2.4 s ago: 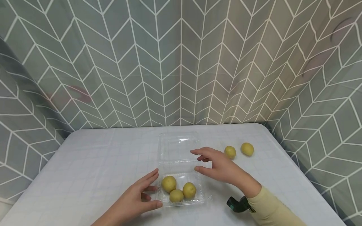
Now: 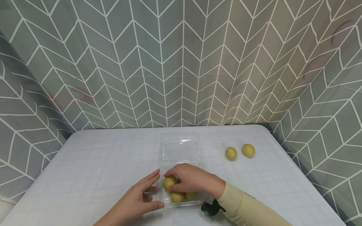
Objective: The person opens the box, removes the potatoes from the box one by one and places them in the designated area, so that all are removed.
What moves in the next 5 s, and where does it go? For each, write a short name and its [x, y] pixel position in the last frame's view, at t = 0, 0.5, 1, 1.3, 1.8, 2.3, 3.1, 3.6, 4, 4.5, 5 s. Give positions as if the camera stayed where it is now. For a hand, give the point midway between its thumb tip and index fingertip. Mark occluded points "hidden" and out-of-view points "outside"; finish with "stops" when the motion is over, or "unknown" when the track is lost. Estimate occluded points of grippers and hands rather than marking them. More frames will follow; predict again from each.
large yellow potato: [170, 183] [170, 181] [173, 177] [174, 174] [179, 171] [186, 169] [203, 163] [212, 163] [220, 166] [224, 169] [225, 173]
right hand: [165, 186] [166, 184] [167, 180] [169, 178] [174, 173] [182, 171] [199, 165] [209, 165] [216, 167] [222, 170] [221, 174]

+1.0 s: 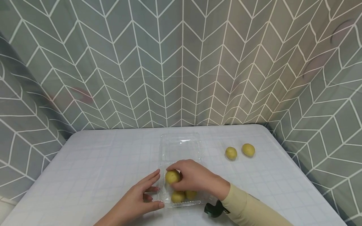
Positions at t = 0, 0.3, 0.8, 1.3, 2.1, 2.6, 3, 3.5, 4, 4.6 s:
large yellow potato: [173, 177] [174, 174] [179, 171] [186, 169] [203, 163] [212, 163] [220, 165] [224, 169] [225, 173] [223, 175]
right hand: [167, 180] [169, 178] [174, 173] [182, 171] [198, 165] [209, 165] [216, 167] [222, 170] [221, 174] [220, 176]

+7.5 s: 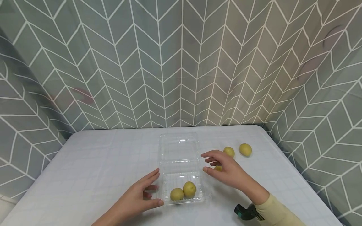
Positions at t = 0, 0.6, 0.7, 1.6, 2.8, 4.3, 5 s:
medium yellow potato: [189, 189] [189, 189] [189, 189] [189, 189] [187, 185] [212, 165] [230, 164]
right hand: [202, 164] [193, 171] [191, 172] [187, 191] [184, 190] [210, 169] [230, 167]

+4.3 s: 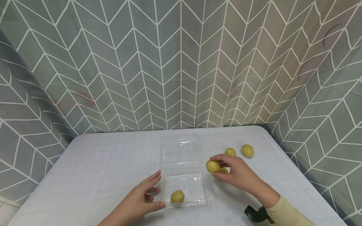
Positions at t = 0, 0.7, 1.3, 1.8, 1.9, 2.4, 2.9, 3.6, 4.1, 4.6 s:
medium yellow potato: [213, 166] [231, 165] [242, 168] [245, 170] stops
right hand: [211, 170] [231, 168] [241, 171] [243, 172] [244, 173] [243, 174] [242, 174] [242, 170] [243, 164] [226, 161]

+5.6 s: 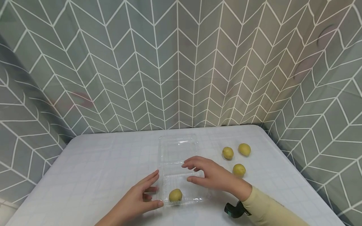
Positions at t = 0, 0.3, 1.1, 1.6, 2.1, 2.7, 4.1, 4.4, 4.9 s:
small yellow potato: [175, 195] [175, 195] [176, 196] [174, 196] [174, 187] [195, 168] [250, 157] [256, 158] [261, 160]
right hand: [184, 175] [177, 183] [174, 199] [171, 202] [171, 194] [192, 173] [248, 159] [255, 160] [260, 161]

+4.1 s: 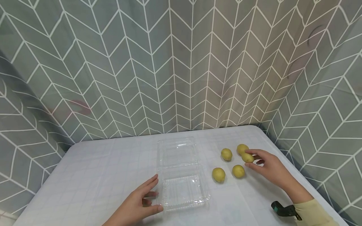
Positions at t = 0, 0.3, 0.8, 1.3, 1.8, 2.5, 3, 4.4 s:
small yellow potato: [248, 158] [254, 158] [259, 160] [261, 162] [261, 165] stops
right hand: [246, 159] [252, 160] [258, 161] [259, 164] [259, 166] stops

